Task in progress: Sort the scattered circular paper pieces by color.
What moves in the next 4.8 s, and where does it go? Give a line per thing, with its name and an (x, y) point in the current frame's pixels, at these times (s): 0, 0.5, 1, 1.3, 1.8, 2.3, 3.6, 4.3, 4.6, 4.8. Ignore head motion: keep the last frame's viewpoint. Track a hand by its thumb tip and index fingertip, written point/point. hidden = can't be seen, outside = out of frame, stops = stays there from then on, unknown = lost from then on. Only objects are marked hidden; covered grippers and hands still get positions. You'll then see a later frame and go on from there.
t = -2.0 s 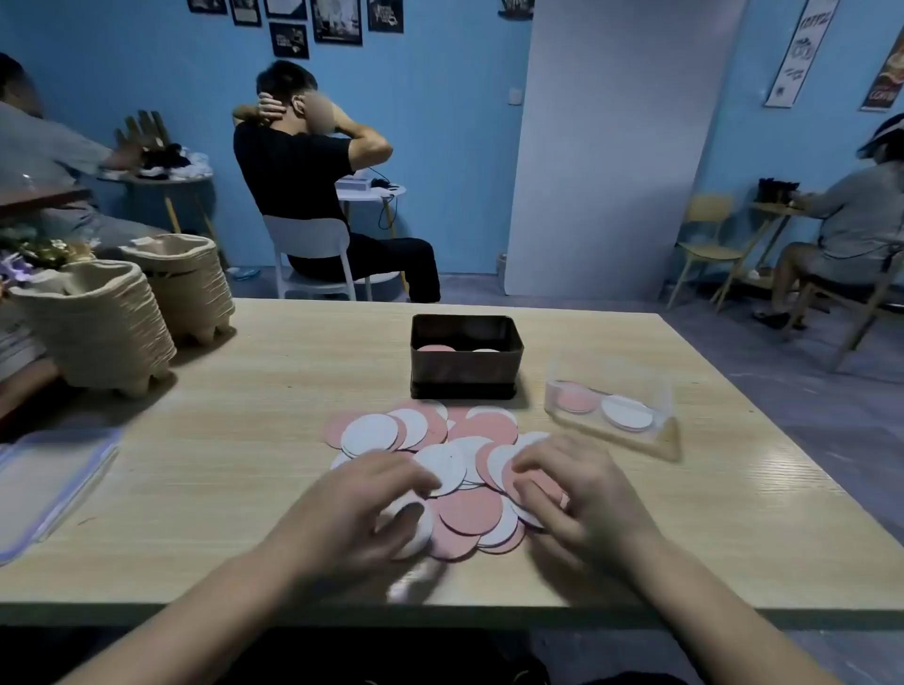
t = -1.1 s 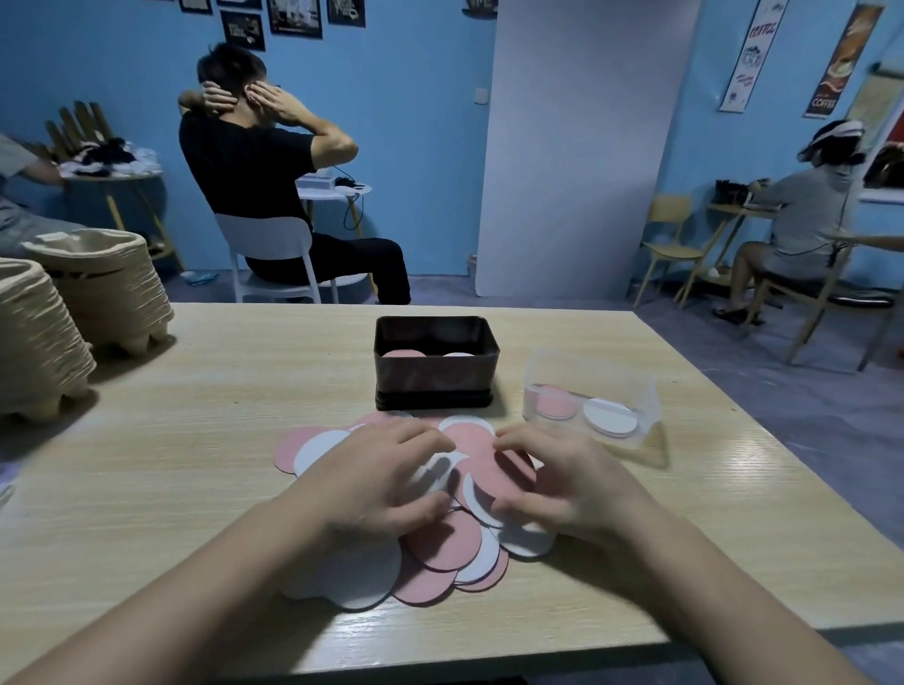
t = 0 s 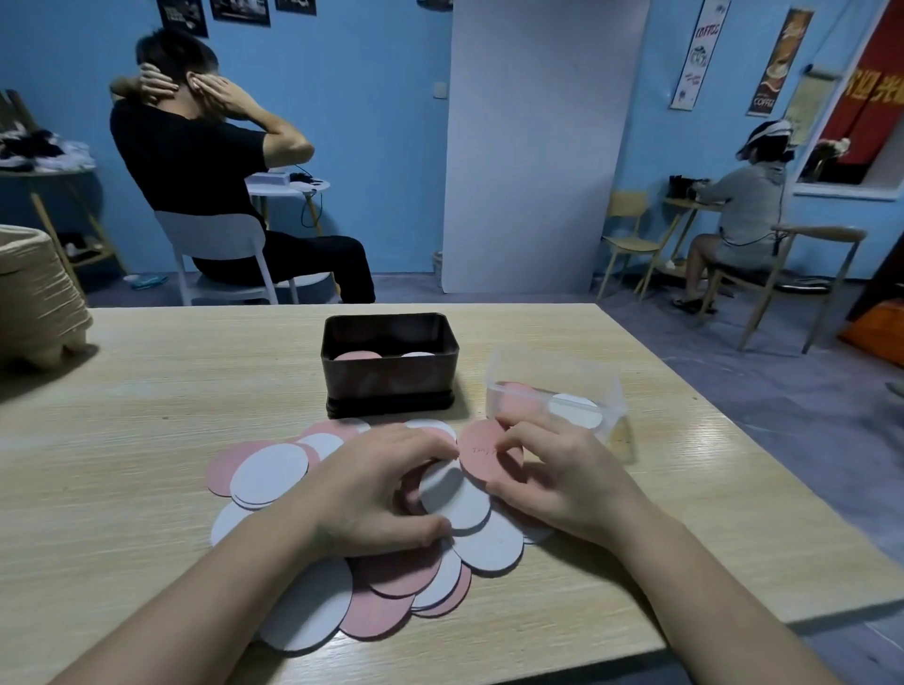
stack of pink and white paper circles: (487, 449) (477, 472) (458, 466) (458, 466) (473, 456) (484, 449) (454, 464) (405, 470) (428, 468) (426, 471)
white paper circle: (453, 494) (431, 465) (458, 466) (458, 466) (473, 456) (484, 449) hidden hidden hidden hidden
pink paper circle: hidden hidden hidden hidden (436, 490) (428, 478) (454, 464) (405, 469) (428, 467) (426, 471)
left hand: (447, 523)/(463, 458) (425, 501)/(425, 434) (430, 499)/(433, 447) (427, 487)/(427, 462) (426, 503)/(429, 453) (416, 510)/(425, 460) (421, 479)/(425, 459) (334, 522)/(341, 487) (365, 548)/(366, 476) (364, 546)/(367, 475)
right hand: (488, 483)/(502, 454) (465, 508)/(468, 444) (464, 504)/(473, 455) (458, 508)/(466, 462) (472, 498)/(481, 460) (482, 489)/(492, 458) (454, 506)/(454, 459) (398, 506)/(408, 464) (423, 508)/(433, 468) (421, 513)/(435, 477)

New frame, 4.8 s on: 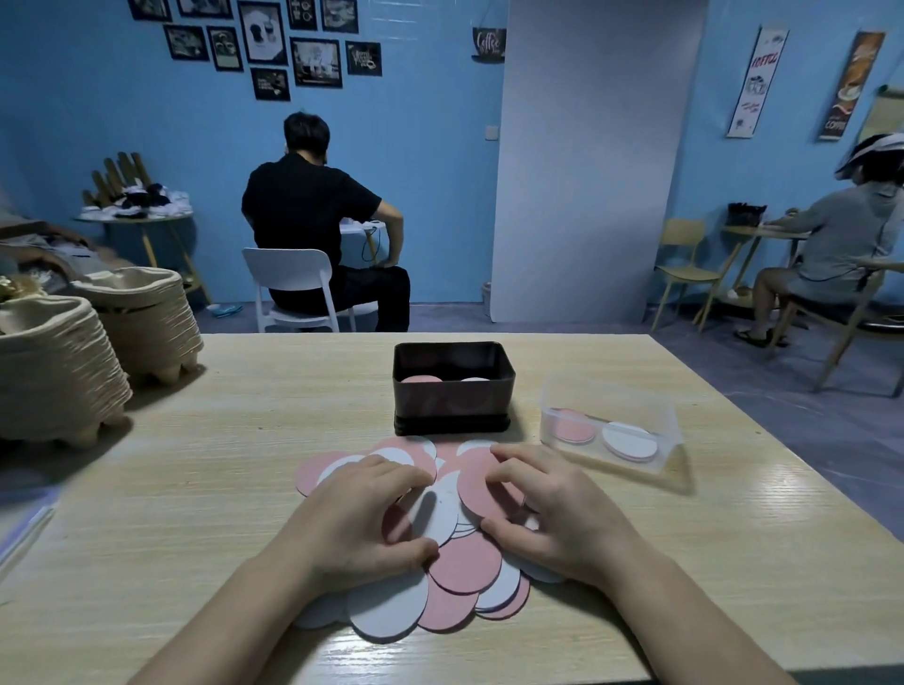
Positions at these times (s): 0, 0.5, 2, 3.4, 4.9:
stack of pink and white paper circles: (489, 484) (500, 484) (481, 475) (429, 350) (419, 379)
left hand: (434, 548)/(436, 485) (474, 516)/(468, 472) (455, 492)/(457, 479) (396, 400)/(408, 376) (370, 496)/(376, 480)
right hand: (484, 522)/(497, 491) (478, 516)/(482, 463) (478, 518)/(492, 486) (427, 372)/(440, 353) (455, 515)/(455, 480)

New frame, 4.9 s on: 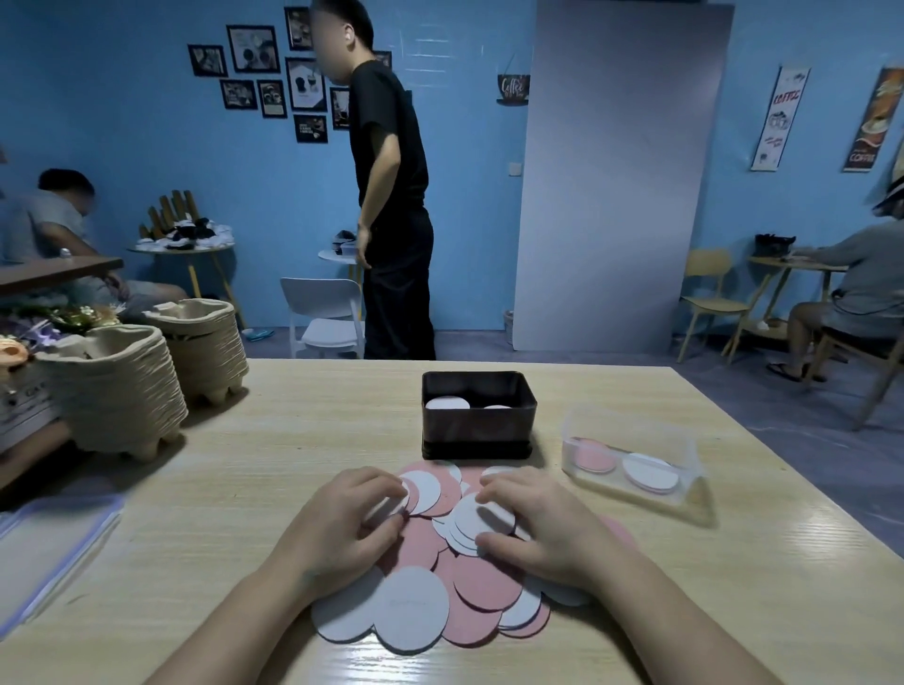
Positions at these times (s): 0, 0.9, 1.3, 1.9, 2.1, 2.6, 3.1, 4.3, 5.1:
stack of white and pink paper circles: (484, 517) (484, 516) (482, 571) (485, 570) (478, 568) (484, 560) (485, 561) (466, 566) (456, 557)
white paper circle: (411, 607) (411, 607) (410, 605) (477, 570) (474, 568) (484, 560) (485, 561) hidden hidden
left hand: (401, 514)/(406, 500) (400, 540)/(404, 519) (407, 654)/(417, 576) (483, 624)/(470, 548) (468, 626)/(468, 540) (457, 586)/(461, 560) (457, 586)/(465, 566) (431, 615)/(427, 526) (421, 599)/(429, 547)
right hand: (479, 537)/(480, 503) (484, 545)/(487, 504) (478, 616)/(481, 552) (481, 622)/(478, 547) (482, 613)/(481, 554) (481, 613)/(485, 550) (484, 610)/(491, 571) (448, 616)/(454, 542) (462, 603)/(470, 567)

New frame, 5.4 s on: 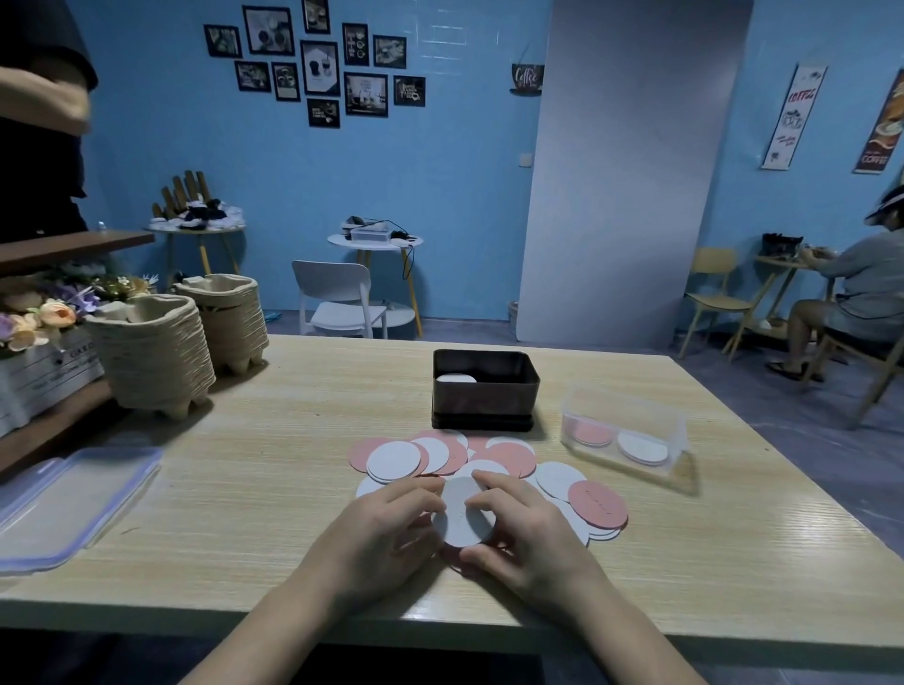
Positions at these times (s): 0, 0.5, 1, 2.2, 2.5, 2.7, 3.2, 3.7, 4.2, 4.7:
stack of white and pink paper circles: (463, 511) (465, 515) (484, 491) (489, 489) (489, 490) (489, 494) (488, 497) (486, 487) (475, 476) (480, 472)
white paper circle: (394, 459) (394, 459) (394, 459) (394, 459) (394, 459) (394, 459) (394, 459) (394, 459) (397, 457) (438, 465)
left hand: (437, 532)/(439, 514) (446, 533)/(441, 529) (426, 514)/(423, 502) (490, 519)/(481, 485) (463, 516)/(470, 477) (468, 519)/(470, 493) (469, 520)/(473, 499) (462, 509)/(464, 469) (400, 475)/(392, 442) (438, 492)/(431, 451)
right hand: (465, 553)/(470, 515) (458, 556)/(465, 522) (481, 527)/(491, 505) (485, 527)/(485, 493) (491, 529)/(496, 497) (489, 529)/(499, 502) (484, 536)/(490, 503) (476, 521)/(497, 496) (466, 508)/(484, 479) (468, 506)/(477, 459)

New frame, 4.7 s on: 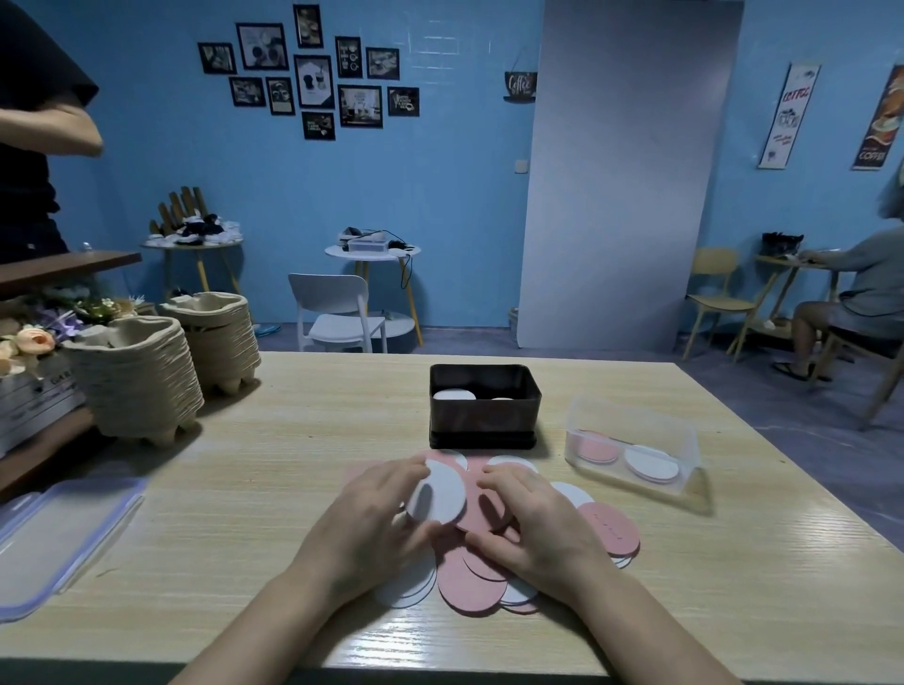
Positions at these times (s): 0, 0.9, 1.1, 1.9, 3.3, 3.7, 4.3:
stack of white and pink paper circles: (480, 499) (474, 499) (474, 502) (468, 496) (467, 495) (465, 498) (465, 483)
white paper circle: (435, 493) (474, 499) (474, 502) (468, 495) hidden hidden hidden
left hand: (436, 522)/(428, 477) (441, 524)/(449, 504) (445, 525)/(449, 511) (392, 504)/(379, 470) (439, 520)/(441, 486) (436, 520)/(442, 492) (400, 496)/(397, 467)
right hand: (467, 537)/(476, 484) (472, 538)/(485, 500) (471, 542)/(482, 506) (462, 532)/(480, 506) (467, 529)/(483, 506) (461, 534)/(482, 510) (455, 516)/(483, 493)

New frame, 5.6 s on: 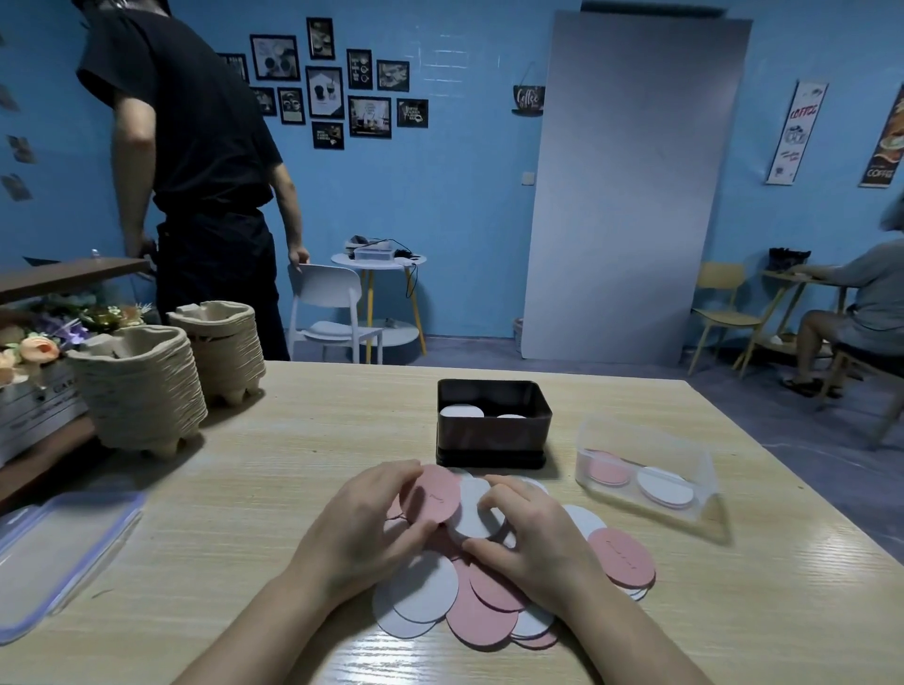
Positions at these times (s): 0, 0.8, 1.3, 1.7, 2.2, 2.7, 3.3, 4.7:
stack of white and pink paper circles: (476, 508) (472, 507) (472, 508) (471, 509) (493, 450) (521, 382) (517, 403) (508, 412)
left hand: (435, 524)/(428, 475) (441, 533)/(452, 509) (446, 532)/(456, 507) (442, 534)/(451, 510) (446, 470)/(454, 443) (462, 432)/(470, 412) (460, 438)/(468, 410) (416, 525)/(426, 497)
right hand: (466, 544)/(490, 522) (468, 543)/(490, 520) (463, 545)/(488, 520) (465, 545)/(489, 521) (488, 483)/(513, 464) (516, 403)/(530, 388) (511, 406)/(527, 395) (504, 548)/(493, 520)

